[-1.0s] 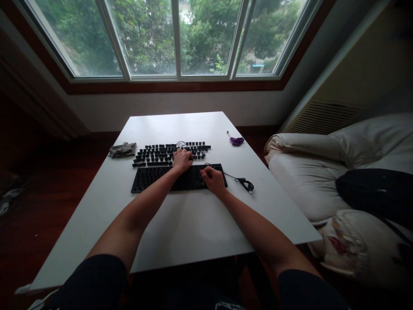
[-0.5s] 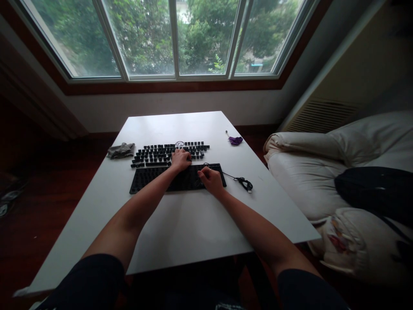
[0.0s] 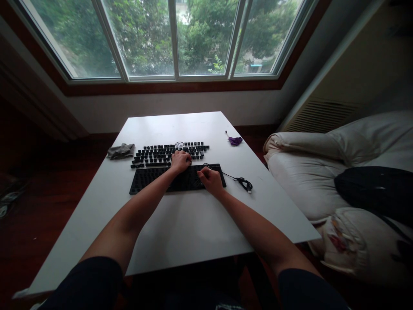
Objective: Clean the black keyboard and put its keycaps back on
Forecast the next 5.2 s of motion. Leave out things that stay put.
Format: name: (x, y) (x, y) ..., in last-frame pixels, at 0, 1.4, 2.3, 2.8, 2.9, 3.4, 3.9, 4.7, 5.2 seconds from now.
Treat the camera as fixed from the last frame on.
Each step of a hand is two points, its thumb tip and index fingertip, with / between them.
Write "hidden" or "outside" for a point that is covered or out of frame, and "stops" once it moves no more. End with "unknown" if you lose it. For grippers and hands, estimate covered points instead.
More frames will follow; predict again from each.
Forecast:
black keycap: (190, 161) (194, 176) (194, 176) (195, 177) (195, 178) (193, 177) (194, 179) (199, 179) (199, 178)
left hand: (190, 162)/(190, 161) (192, 180)/(195, 176) (192, 181)/(195, 176) (194, 183)/(196, 177) (194, 182)/(195, 178) (191, 179)/(192, 176) (193, 183)/(194, 178) (193, 183)/(199, 179) (193, 182)/(199, 180)
right hand: (198, 173)/(201, 178) (199, 172)/(201, 174) (206, 167)/(207, 173) (206, 163)/(206, 170) (205, 164)/(205, 171) (200, 171)/(200, 170) (199, 169)/(200, 170) (201, 167)/(202, 169) (203, 165)/(203, 169)

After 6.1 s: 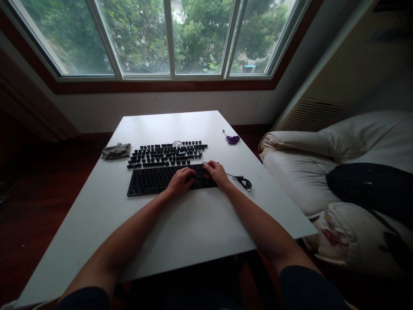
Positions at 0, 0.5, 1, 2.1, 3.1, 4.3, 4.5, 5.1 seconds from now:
black keycap: (188, 162) (188, 162) hidden (193, 159) (193, 161) (200, 175) (200, 175) (196, 176)
left hand: (193, 180)/(196, 176) (193, 178)/(195, 174) (192, 165)/(194, 161) (193, 161)/(194, 159) (194, 160)/(194, 160) (198, 191)/(203, 177) (197, 191)/(202, 177) (196, 191)/(199, 178)
right hand: (203, 164)/(205, 168) (204, 164)/(205, 168) (205, 164)/(206, 167) (206, 164)/(207, 167) (206, 164)/(207, 167) (205, 169)/(207, 173) (204, 175)/(205, 177) (198, 179)/(202, 182)

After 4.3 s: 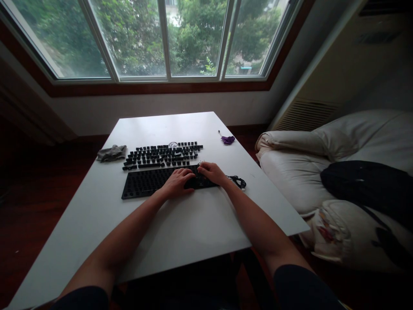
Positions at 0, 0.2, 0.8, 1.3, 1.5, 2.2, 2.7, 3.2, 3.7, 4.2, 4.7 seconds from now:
left hand: (192, 191)/(197, 177) (192, 191)/(196, 177) (190, 191)/(193, 178) (190, 191)/(194, 178) (190, 191)/(193, 177) (189, 191)/(193, 178) (190, 191)/(193, 178) (189, 191)/(193, 178) (190, 183)/(191, 177) (189, 182)/(191, 181) (189, 183)/(190, 182)
right hand: (198, 169)/(201, 173) (197, 175)/(199, 177) (191, 179)/(196, 181) (194, 176)/(199, 180) (193, 176)/(198, 180) (197, 178)/(198, 182) (197, 174)/(198, 180) (202, 166)/(202, 174) (196, 171)/(196, 177) (193, 173)/(193, 177) (193, 174)/(193, 177)

